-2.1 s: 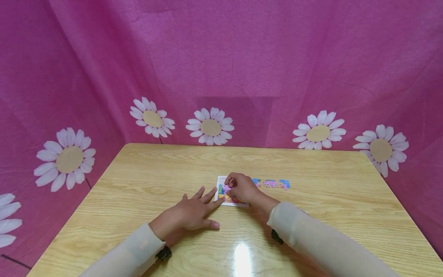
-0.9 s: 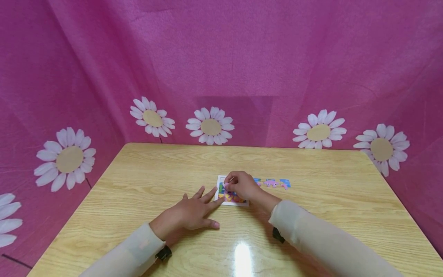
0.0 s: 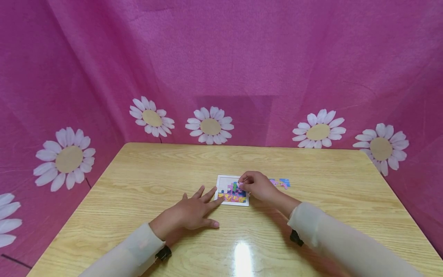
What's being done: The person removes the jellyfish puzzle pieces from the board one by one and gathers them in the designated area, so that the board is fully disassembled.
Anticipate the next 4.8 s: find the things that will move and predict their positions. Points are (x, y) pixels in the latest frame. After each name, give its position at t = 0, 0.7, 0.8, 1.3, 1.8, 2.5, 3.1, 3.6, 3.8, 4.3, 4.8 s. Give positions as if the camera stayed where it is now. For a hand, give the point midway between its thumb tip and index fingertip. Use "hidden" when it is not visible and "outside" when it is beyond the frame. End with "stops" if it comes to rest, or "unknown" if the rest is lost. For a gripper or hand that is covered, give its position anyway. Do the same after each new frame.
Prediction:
green and pink puzzle piece: (237, 186) (254, 190) (254, 191) (256, 194) (256, 194) (255, 196) (255, 196) hidden hidden hidden hidden
right hand: (241, 183) (256, 186) (257, 187) (260, 190) (260, 191) (260, 190) (252, 187) (240, 187) stops

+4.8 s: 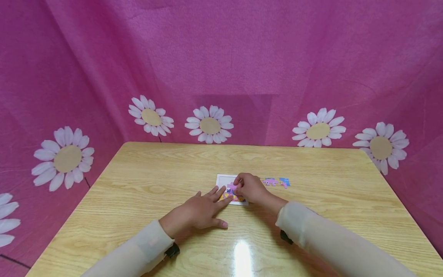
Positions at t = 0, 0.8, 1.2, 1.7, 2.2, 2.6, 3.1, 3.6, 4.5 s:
pink and purple puzzle piece: (233, 189) (233, 188) (233, 188) (233, 186) (233, 185) (236, 186) (241, 188) (254, 188) (271, 193)
right hand: (238, 187) (238, 185) (238, 184) (235, 182) (235, 181) (238, 181) (245, 181) (255, 183) (272, 188)

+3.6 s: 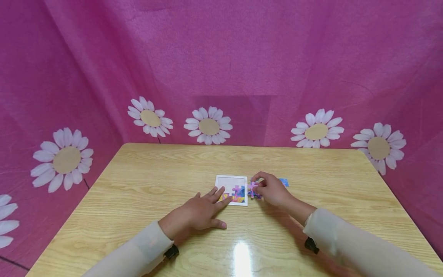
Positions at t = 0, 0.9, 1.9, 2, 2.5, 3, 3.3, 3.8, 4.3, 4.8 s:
pink and purple puzzle piece: (253, 189) (270, 193) (271, 196) stops
right hand: (253, 183) (271, 188) (273, 191) (273, 192) (273, 192) (274, 191) (273, 190) (268, 186) (254, 185) (245, 187)

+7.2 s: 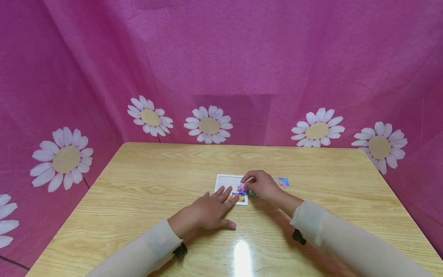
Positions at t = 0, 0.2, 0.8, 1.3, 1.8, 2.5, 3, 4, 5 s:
blue and pink puzzle piece: (244, 187) (249, 187) (261, 188) (275, 191) (286, 194) stops
right hand: (245, 183) (249, 183) (260, 185) (273, 187) (283, 190) (284, 191) (284, 189) (265, 184) (235, 188)

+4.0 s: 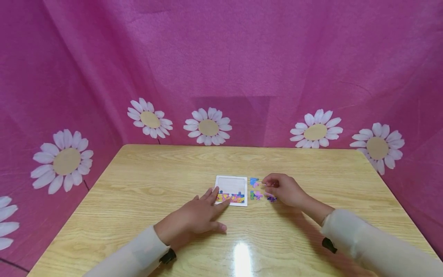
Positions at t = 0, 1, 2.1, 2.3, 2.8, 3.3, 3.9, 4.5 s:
left hand: (232, 210) (223, 213) unknown
right hand: (265, 185) (235, 189) (226, 196) (227, 196) (227, 196) (226, 192) (226, 191) (229, 189)

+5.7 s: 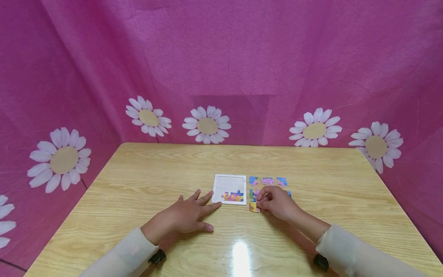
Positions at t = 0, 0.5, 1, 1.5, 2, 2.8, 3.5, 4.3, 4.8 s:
right hand: (258, 201) (259, 204) (259, 204) (250, 197) (238, 194) (235, 194) (233, 193) (233, 191) (241, 192)

